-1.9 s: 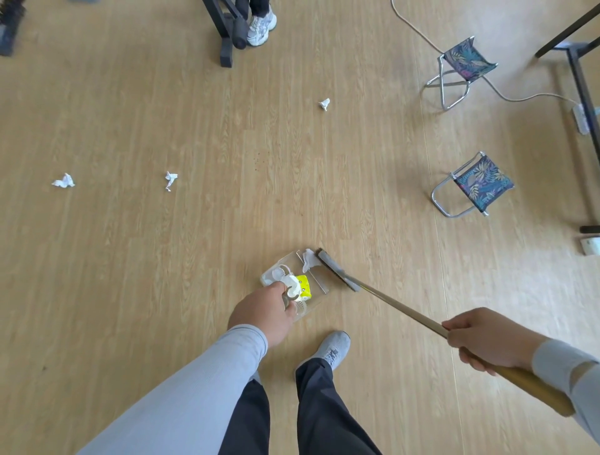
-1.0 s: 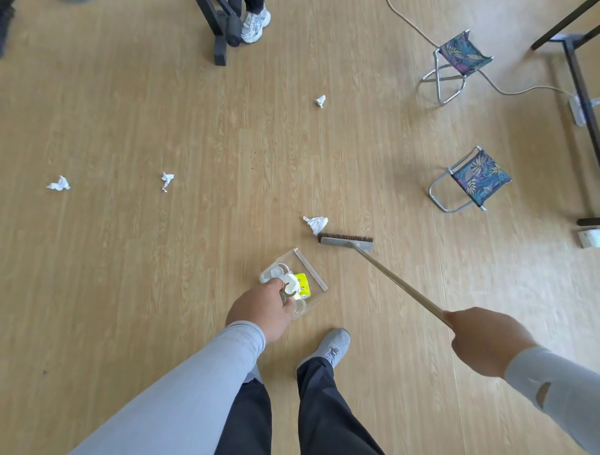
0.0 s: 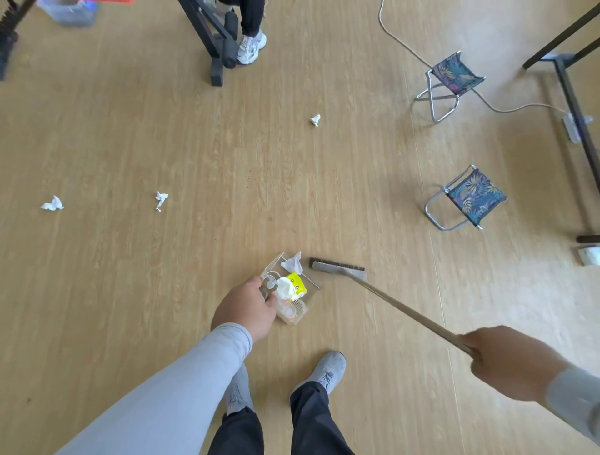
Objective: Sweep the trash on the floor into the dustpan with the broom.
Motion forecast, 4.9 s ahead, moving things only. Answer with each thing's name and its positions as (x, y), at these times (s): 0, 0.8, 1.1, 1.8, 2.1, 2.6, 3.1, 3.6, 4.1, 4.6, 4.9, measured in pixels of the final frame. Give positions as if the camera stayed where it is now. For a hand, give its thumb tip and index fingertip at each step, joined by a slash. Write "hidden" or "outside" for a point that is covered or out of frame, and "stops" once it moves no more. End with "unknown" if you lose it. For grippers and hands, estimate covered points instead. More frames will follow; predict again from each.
broom with wooden grip: (427, 323) (419, 330) (418, 327) (420, 319) (444, 300) (449, 198) (406, 95) (387, 34) (390, 50) (375, 58) (344, 49)
clear long-handled dustpan: (287, 287) (288, 290) (284, 293) (284, 297) (291, 294) (293, 199) (274, 111) (303, 90) (301, 89) (297, 93) (272, 95)
large crumpled white tissue: (293, 265) (290, 272) (288, 275) (280, 274) (285, 271) (284, 182) (267, 107) (291, 92) (289, 91) (284, 94) (260, 96)
small crumpled white tissue: (316, 119) (316, 119) (316, 119) (316, 119) (316, 119) (316, 119) (316, 119) (316, 119) (312, 88) (315, 93) (293, 89)
yellow wrapper: (297, 284) (298, 292) (296, 292) (294, 294) (304, 294) (308, 195) (285, 107) (312, 84) (308, 85) (303, 88) (279, 86)
white paper wad: (285, 288) (286, 294) (286, 298) (286, 301) (292, 299) (296, 203) (276, 115) (306, 92) (303, 92) (300, 96) (275, 96)
clear plastic bottle: (291, 311) (290, 314) (289, 317) (288, 320) (292, 318) (298, 222) (280, 129) (313, 101) (310, 100) (307, 104) (286, 105)
left hand: (272, 289)/(265, 288) (276, 294)/(266, 285) (275, 294)/(264, 282) (274, 295)/(263, 286) (265, 290)/(254, 282) (256, 206)/(251, 211) (256, 119)/(253, 126) (296, 96)/(293, 103) (295, 97)/(289, 105) (292, 100)/(286, 107) (258, 114)/(256, 116)
right hand: (488, 357)/(474, 362) (488, 367)/(465, 365) (489, 369)/(460, 354) (485, 361)/(461, 336) (514, 359)/(489, 330) (490, 236)/(475, 229) (436, 110)/(435, 118) (411, 36)/(411, 46) (427, 36)/(417, 43) (402, 49)/(393, 59) (377, 38)/(371, 47)

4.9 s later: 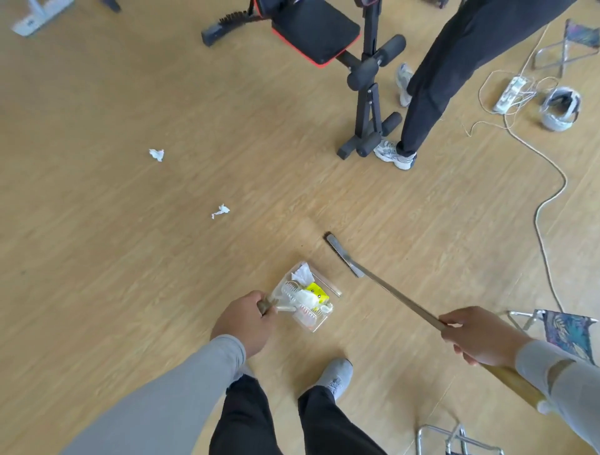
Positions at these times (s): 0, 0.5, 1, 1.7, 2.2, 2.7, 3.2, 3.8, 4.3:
broom with wooden grip: (412, 306) (268, 247) (202, 170) (172, 168) (182, 172) (183, 120) (120, 60) (73, 45) (65, 28)
clear long-handled dustpan: (304, 296) (126, 278) (106, 238) (95, 223) (91, 233) (76, 202) (12, 137) outside (2, 96)
large crumpled white tissue: (303, 275) (114, 259) (91, 225) (78, 216) (74, 224) (55, 193) outside outside outside
small crumpled white tissue: (326, 308) (153, 278) (130, 233) (117, 218) (113, 227) (103, 194) (40, 130) (11, 117) (21, 89)
twisted white tissue scrap: (221, 211) (221, 211) (221, 211) (95, 212) (95, 215) (80, 181) (14, 115) outside (2, 82)
yellow wrapper: (317, 293) (138, 269) (114, 228) (102, 216) (98, 225) (85, 193) (20, 127) outside (6, 90)
white paper wad: (306, 299) (129, 279) (109, 239) (97, 225) (93, 234) (80, 203) (15, 138) outside (3, 97)
left hand: (273, 306)/(273, 303) (101, 295)/(93, 292) (84, 257)/(89, 260) (87, 244)/(89, 245) (85, 246)/(88, 248) (42, 225)/(46, 228) outside outside outside
right hand: (448, 337)/(439, 333) (298, 266)/(296, 273) (220, 176)/(228, 186) (203, 157)/(201, 163) (202, 164)/(206, 165) (209, 115)/(213, 119) (144, 59)/(149, 64) (88, 34)/(100, 45) (76, 24)/(87, 34)

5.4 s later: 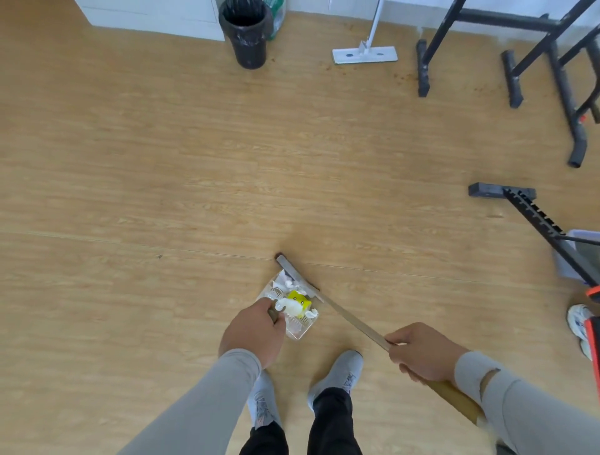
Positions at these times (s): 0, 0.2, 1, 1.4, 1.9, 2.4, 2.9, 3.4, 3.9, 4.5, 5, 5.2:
broom with wooden grip: (366, 329) (378, 333) (394, 310) (383, 348) (421, 337) (403, 358) (416, 340) (424, 359) (403, 363) (416, 350) (409, 336) (401, 335)
clear long-handled dustpan: (289, 305) (283, 308) (283, 317) (285, 316) (289, 314) (291, 316) (293, 317) (295, 316) (295, 319) (294, 318) (294, 321) (291, 324)
large crumpled white tissue: (280, 282) (274, 285) (317, 267) (316, 271) (316, 277) (320, 276) (324, 276) (318, 283) (293, 301) (287, 290) (286, 291) (284, 294)
small crumpled white tissue: (311, 313) (306, 317) (303, 327) (306, 325) (308, 325) (309, 325) (314, 327) (316, 326) (316, 326) (316, 324) (316, 327) (314, 330)
twisted white tissue scrap: hidden hidden (294, 301) (305, 296) (316, 291) (315, 298) (314, 308) (325, 308) hidden hidden hidden hidden
crumpled white tissue: (291, 282) (288, 291) (298, 285) (296, 291) (293, 298) (295, 300) (297, 301) (296, 302) (290, 303) (282, 305) (283, 308) (281, 311)
yellow wrapper: (300, 300) (294, 304) (289, 311) (294, 317) (296, 315) (299, 320) (301, 316) (303, 319) (303, 319) (301, 317) (301, 321) (299, 325)
white paper wad: (292, 308) (287, 311) (286, 320) (288, 322) (289, 320) (291, 323) (293, 322) (294, 323) (294, 324) (294, 326) (294, 329) (291, 332)
left hand: (279, 311)/(278, 311) (276, 314)/(275, 316) (275, 319)/(272, 323) (276, 317)/(274, 321) (277, 316)/(276, 316) (276, 317)/(274, 321) (278, 317)/(276, 319) (278, 318)/(276, 321) (278, 318)/(275, 322) (277, 318)/(274, 323) (277, 321)/(273, 325) (274, 326)/(271, 329)
right hand: (401, 357)/(395, 361) (426, 370)/(406, 351) (414, 339)/(415, 342) (421, 374)/(409, 366) (454, 368)/(444, 355) (449, 390)/(432, 372) (447, 371)/(441, 354) (463, 403)/(450, 376) (449, 402)/(430, 375) (448, 389)/(438, 362) (438, 373)/(430, 350) (432, 373)/(421, 363)

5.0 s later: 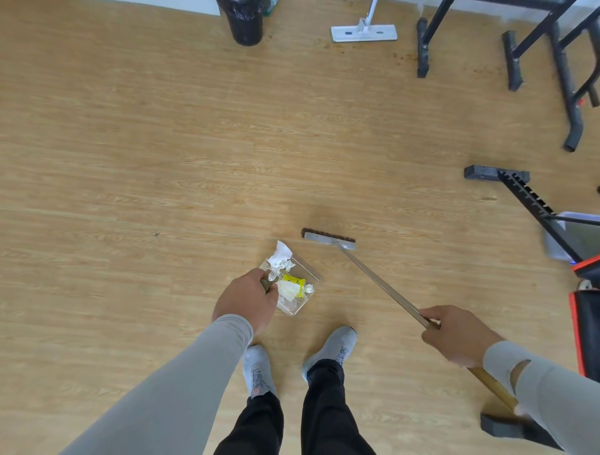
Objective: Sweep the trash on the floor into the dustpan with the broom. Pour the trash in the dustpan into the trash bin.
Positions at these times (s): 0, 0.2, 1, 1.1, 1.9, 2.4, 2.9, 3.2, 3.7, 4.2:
broom with wooden grip: (398, 298) (391, 297) (412, 295) (410, 287) (364, 149) (368, 2) outside outside outside outside
clear long-handled dustpan: (288, 282) (286, 285) (226, 255) (199, 243) (166, 101) outside outside outside outside outside
large crumpled white tissue: (280, 254) (279, 257) (230, 203) (206, 196) (165, 53) outside outside outside outside outside
small crumpled white tissue: (309, 288) (307, 292) (271, 271) (248, 257) (216, 112) outside outside outside outside outside
crumpled white tissue: (277, 270) (276, 272) (231, 226) (210, 220) (179, 80) outside outside outside outside outside
yellow wrapper: (295, 282) (293, 286) (248, 256) (221, 243) (190, 101) outside outside outside outside outside
white paper wad: (288, 290) (286, 293) (233, 269) (209, 257) (180, 118) outside outside outside outside outside
left hand: (271, 283)/(268, 286) (268, 287)/(266, 291) (126, 334)/(134, 315) (108, 331)/(116, 310) (90, 165)/(96, 151) (129, 3)/outside outside outside outside outside
right hand: (425, 330)/(418, 311) (419, 331)/(410, 323) (448, 333)/(449, 353) (450, 335)/(454, 358) (394, 181)/(394, 197) (392, 29)/(392, 40) outside outside outside outside

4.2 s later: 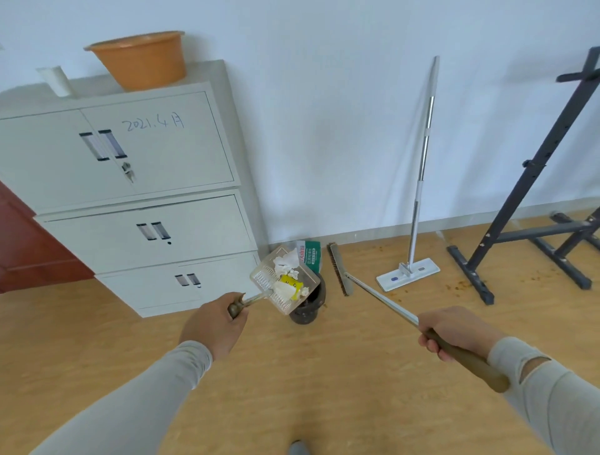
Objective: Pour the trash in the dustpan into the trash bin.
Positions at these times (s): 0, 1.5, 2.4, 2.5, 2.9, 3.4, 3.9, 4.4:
broom with wooden grip: (403, 312) (347, 278) (347, 282) (347, 281) (347, 279) (333, 278) stops
clear long-handled dustpan: (282, 281) (267, 244) (272, 242) stops
large crumpled white tissue: (287, 261) (279, 234) (287, 237) (288, 237) (288, 239) (290, 249) (285, 261) hidden
small crumpled white tissue: (305, 291) (276, 259) (276, 259) (275, 259) (272, 257) (272, 265) hidden hidden
yellow wrapper: (292, 283) (272, 250) (276, 248) (277, 248) (275, 247) (279, 255) (287, 270) hidden
white paper wad: (284, 291) (264, 250) (269, 247) (269, 246) (268, 245) (269, 254) (295, 269) hidden
left hand: (244, 305)/(243, 296) (250, 254)/(254, 251) (262, 254)/(265, 252) (262, 255)/(263, 254) (255, 259)/(256, 259) (253, 274)/(255, 274) stops
right hand: (424, 334)/(422, 339) (359, 294)/(355, 298) (358, 296)/(353, 300) (357, 296)/(353, 299) (355, 294)/(352, 298) (339, 288)/(336, 292) stops

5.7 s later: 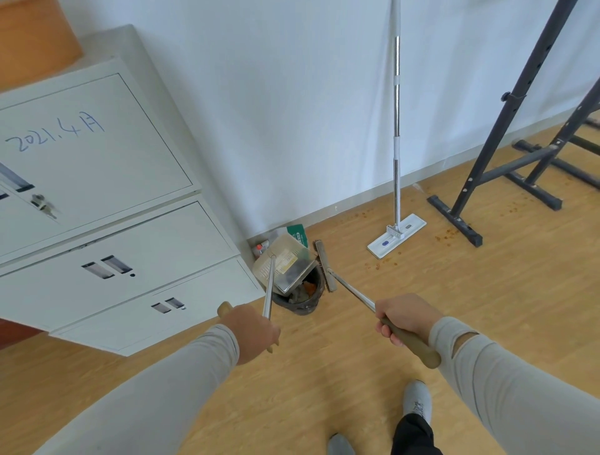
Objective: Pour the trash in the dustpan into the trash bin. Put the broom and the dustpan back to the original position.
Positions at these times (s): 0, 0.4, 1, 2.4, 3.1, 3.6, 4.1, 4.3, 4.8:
broom with wooden grip: (367, 302) (365, 300) (370, 300) (442, 167) (383, 138) (352, 151) (346, 155) stops
clear long-handled dustpan: (282, 265) (278, 265) (279, 267) (382, 241) (374, 210) (339, 199) (336, 202) (336, 199) (341, 197)
left hand: (252, 340)/(265, 331) (252, 335)/(264, 327) (264, 327)/(259, 330) (350, 210)/(341, 211) (360, 201)/(354, 203) (352, 194)/(342, 197) (360, 188)/(348, 195) (361, 186)/(346, 190) (361, 187)/(349, 186)
right hand: (381, 319)/(377, 322) (380, 318)/(376, 319) (384, 316)/(379, 318) (458, 141)/(443, 149) (385, 120)/(382, 120) (355, 141)/(360, 143) (348, 147)/(354, 147) stops

